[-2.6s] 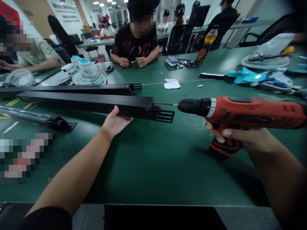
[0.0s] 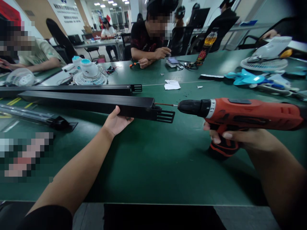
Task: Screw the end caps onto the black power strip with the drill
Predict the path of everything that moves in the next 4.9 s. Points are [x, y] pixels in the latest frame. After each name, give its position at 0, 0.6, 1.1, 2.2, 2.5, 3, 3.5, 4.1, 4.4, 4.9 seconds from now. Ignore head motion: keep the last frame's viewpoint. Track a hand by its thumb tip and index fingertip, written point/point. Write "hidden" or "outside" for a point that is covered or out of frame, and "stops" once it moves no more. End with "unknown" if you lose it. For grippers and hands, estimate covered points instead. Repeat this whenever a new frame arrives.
right hand: [216, 134]/[206, 126] [214, 132]/[201, 124] [215, 132]/[207, 127] [216, 132]/[200, 123] [217, 132]/[205, 128] [215, 132]/[206, 126] [215, 132]/[204, 129] [215, 132]/[204, 127] [215, 132]/[207, 127] [220, 136]/[208, 125]

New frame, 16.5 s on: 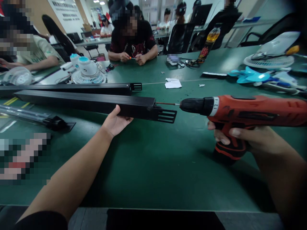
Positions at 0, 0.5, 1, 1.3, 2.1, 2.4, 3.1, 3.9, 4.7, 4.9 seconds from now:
red and black cordless drill: [239, 116] [243, 119] stops
right hand: [220, 130]/[211, 123] [224, 133]/[212, 127] [226, 135]/[212, 128] [224, 135]/[212, 130] [226, 139]/[205, 126] [225, 140]/[213, 130] [238, 143]/[206, 125] [238, 141]/[218, 109] [231, 137]/[211, 127] [230, 137]/[211, 127]

